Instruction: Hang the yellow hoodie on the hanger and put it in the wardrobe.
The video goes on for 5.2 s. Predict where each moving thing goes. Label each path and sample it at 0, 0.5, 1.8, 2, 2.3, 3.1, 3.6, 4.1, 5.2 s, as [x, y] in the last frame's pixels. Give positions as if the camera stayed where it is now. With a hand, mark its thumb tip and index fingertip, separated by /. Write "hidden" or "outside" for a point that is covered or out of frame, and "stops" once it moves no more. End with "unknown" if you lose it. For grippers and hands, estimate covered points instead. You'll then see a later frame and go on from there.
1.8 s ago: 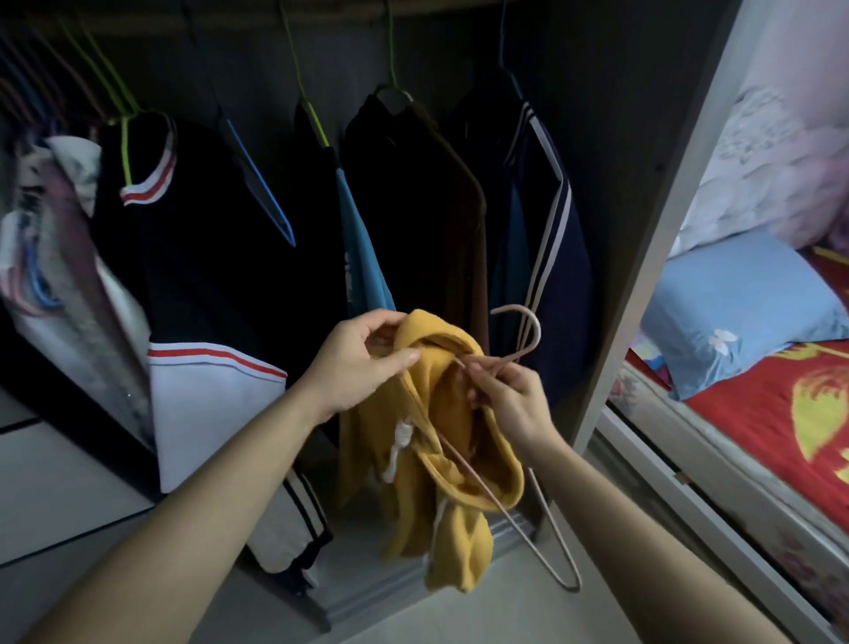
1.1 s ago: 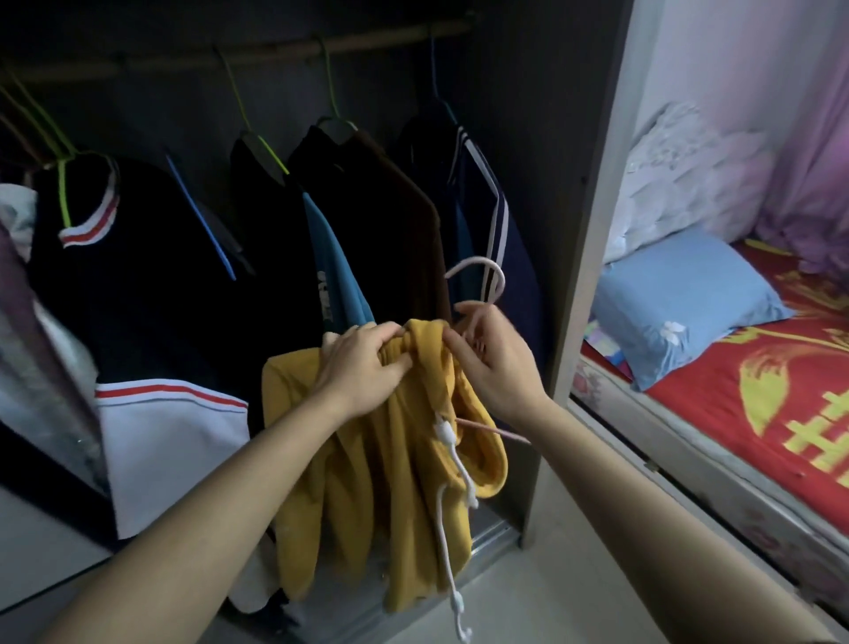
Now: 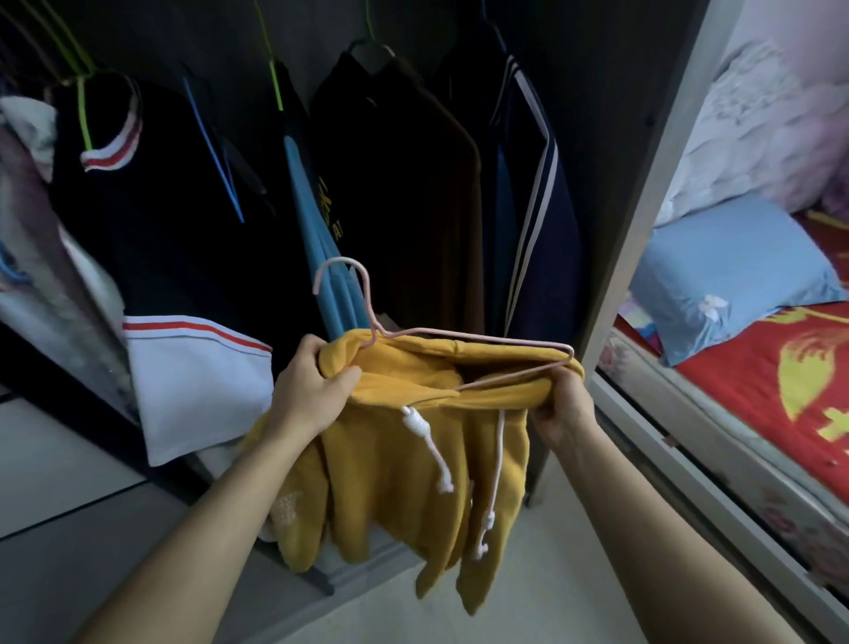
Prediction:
yellow hoodie: [405, 445] [424, 441] [446, 422] [439, 403] [475, 394] [530, 399] [428, 306] [380, 238] [395, 232]
pink hanger: [385, 340] [376, 346] [446, 334] [469, 289] [460, 269] [446, 210] [339, 77] [296, 10] [301, 65]
left hand: [359, 369]/[340, 364] [364, 365]/[352, 340] [393, 326]/[391, 332] [357, 292]/[356, 300] [400, 292]/[393, 264] [334, 295]/[327, 257] [281, 198]/[284, 188] [212, 37]/outside [306, 336]/[311, 302]
right hand: [540, 366]/[534, 363] [552, 343]/[546, 351] [496, 328]/[503, 325] [525, 293]/[525, 292] [517, 267]/[514, 265] [480, 217]/[487, 236] [357, 93]/[354, 110] [312, 27]/[303, 53] [385, 314]/[390, 272]

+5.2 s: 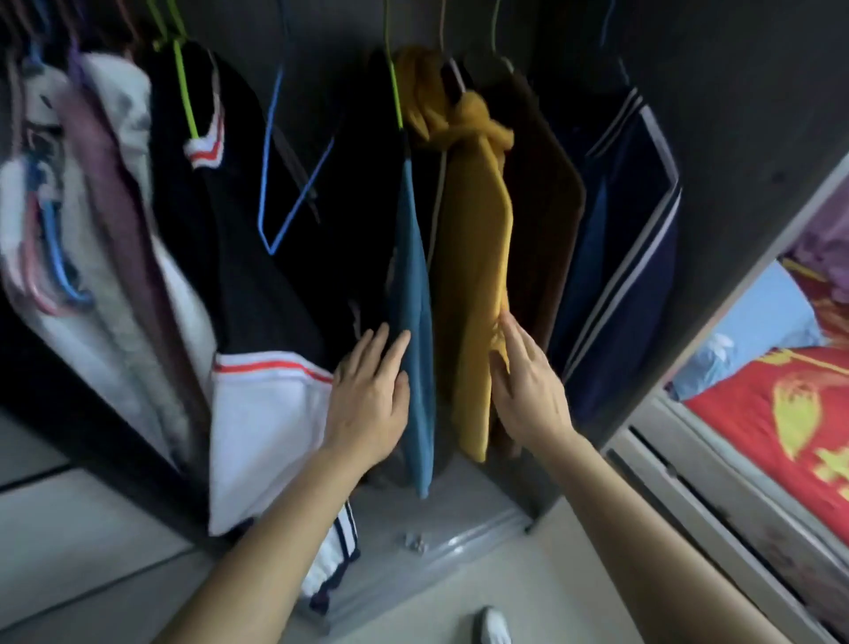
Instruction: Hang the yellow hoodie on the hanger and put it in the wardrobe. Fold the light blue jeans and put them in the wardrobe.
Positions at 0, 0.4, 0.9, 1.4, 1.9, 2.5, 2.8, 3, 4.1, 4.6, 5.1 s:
left hand: [400, 374]/[403, 333] [504, 428]/[494, 378] outside outside outside outside outside outside outside outside outside
right hand: [495, 355]/[503, 308] [613, 453]/[638, 407] outside outside outside outside outside outside outside outside outside

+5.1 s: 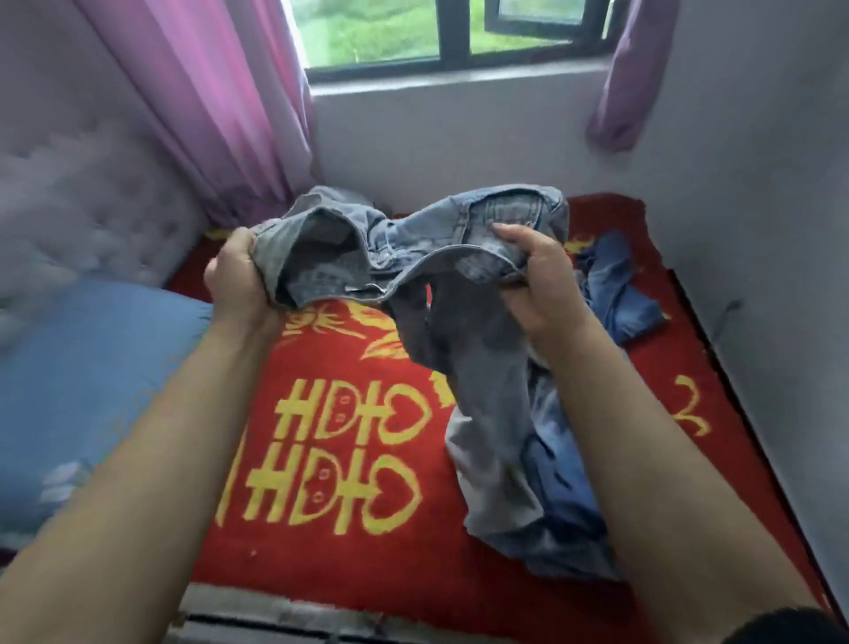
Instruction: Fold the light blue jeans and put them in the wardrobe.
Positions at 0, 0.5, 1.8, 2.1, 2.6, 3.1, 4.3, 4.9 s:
light blue ripped jeans: [438, 279] [211, 276] [251, 82] [308, 251] [338, 416] [348, 460] [352, 480] [351, 480]
left hand: [272, 233]/[291, 224] outside outside [203, 264]/[216, 252] [255, 527]/[250, 520] [256, 578]/[252, 566] [357, 575]/[361, 566] [399, 580]/[394, 575]
right hand: [485, 233]/[477, 229] [156, 171]/[166, 157] outside [355, 254]/[365, 245] [391, 538]/[392, 520] [404, 625]/[403, 603] [430, 537]/[441, 524] [423, 495]/[418, 488]

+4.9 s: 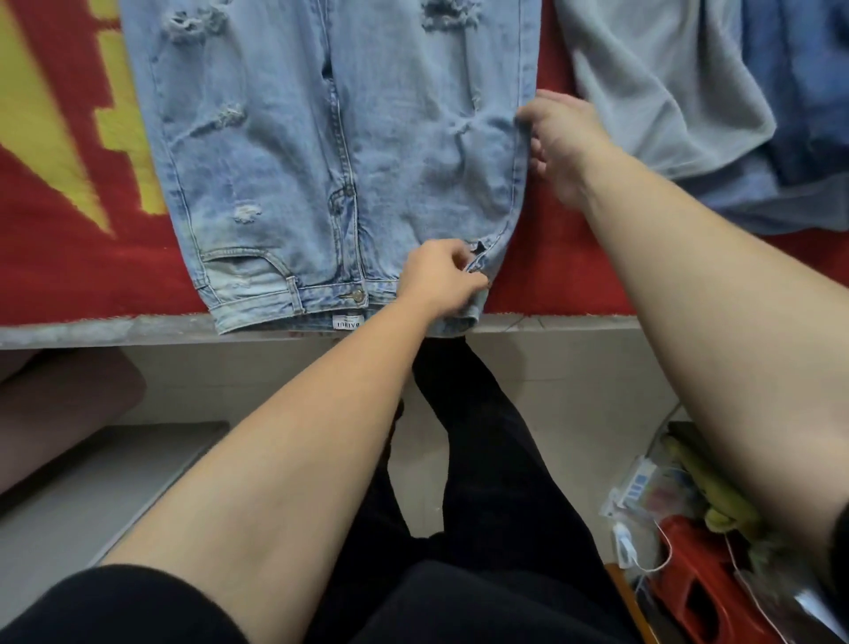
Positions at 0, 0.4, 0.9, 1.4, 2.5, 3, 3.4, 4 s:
light blue ripped jeans: [338, 113] [307, 86] [344, 115] [331, 85] [320, 69] [336, 71] [351, 75] [323, 16]
left hand: [476, 280]/[468, 274] [265, 282]/[266, 269] [213, 310]/[193, 299] [168, 100]/[123, 67] outside outside outside outside
right hand: [511, 128]/[499, 114] [261, 73]/[239, 4] [151, 156]/[166, 101] [242, 44]/outside outside outside outside outside

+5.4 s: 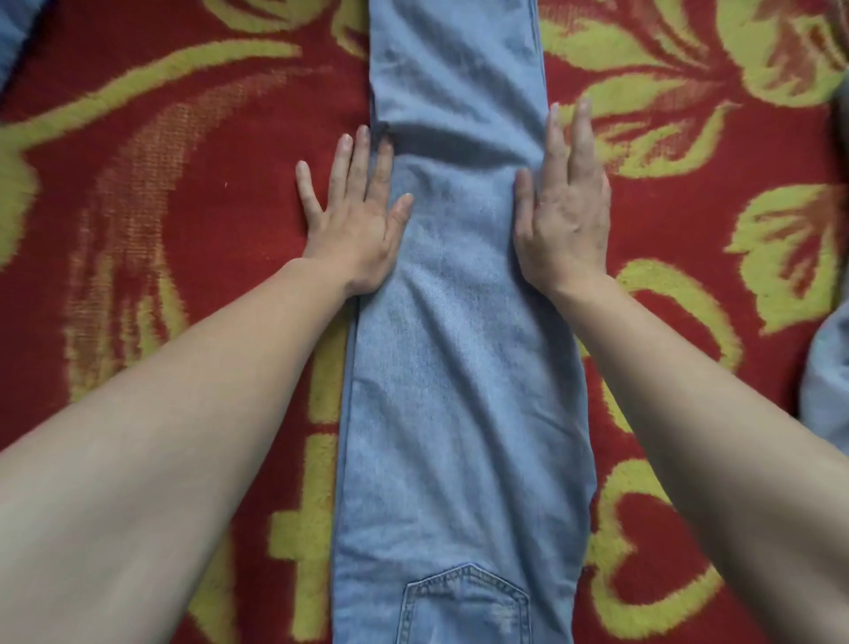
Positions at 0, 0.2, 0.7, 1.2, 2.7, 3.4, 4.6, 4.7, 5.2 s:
light blue ripped jeans: [462, 319] [462, 319] [462, 319] [438, 348] [434, 428] [426, 415] [444, 407] [445, 409] [454, 495]
left hand: [404, 192]/[377, 137] [409, 196]/[381, 138] [382, 349]/[348, 298] outside outside outside outside outside outside
right hand: [524, 173]/[553, 117] [490, 191]/[509, 141] [520, 363]/[552, 311] outside outside outside outside outside outside

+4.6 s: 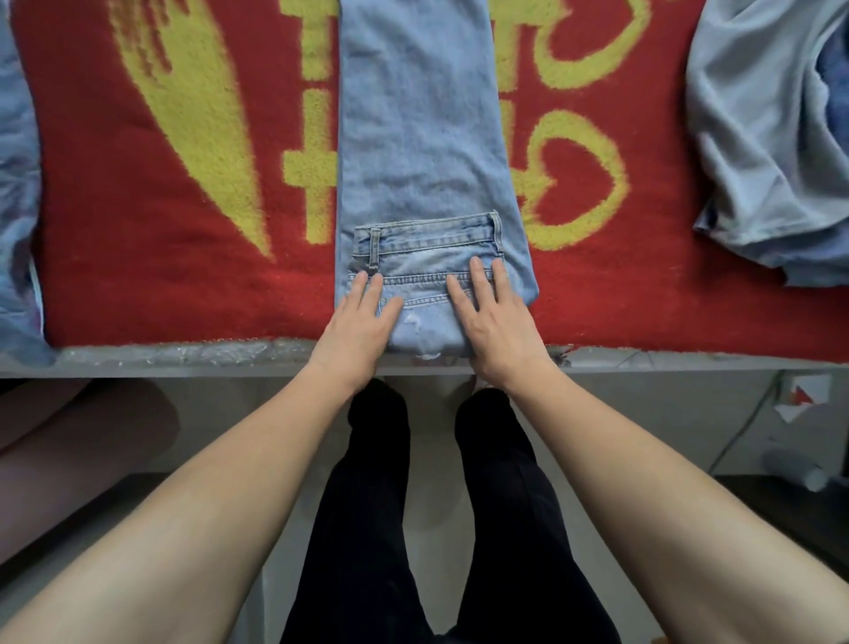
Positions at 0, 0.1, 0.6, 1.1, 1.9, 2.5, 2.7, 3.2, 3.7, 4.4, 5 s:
light blue ripped jeans: [424, 173] [426, 170] [434, 193] [428, 188] [426, 167] [425, 169] [426, 170] [437, 186] [433, 149] [440, 233] [443, 240]
left hand: [358, 339]/[390, 294] [366, 341]/[392, 300] [364, 316]/[380, 310] [343, 191]/[338, 203] [346, 159]/[343, 179] [365, 165]/[356, 183] [363, 162]/[357, 186] [375, 2]/[371, 16] [358, 1]/outside [399, 337]/[414, 301] [408, 217]/[390, 159]
right hand: [475, 347]/[456, 272] [477, 352]/[458, 281] [514, 317]/[493, 274] [477, 150]/[495, 140] [505, 130]/[521, 144] [494, 147]/[516, 158] [495, 143]/[513, 153] outside outside [495, 310]/[472, 285] [456, 199]/[442, 147]

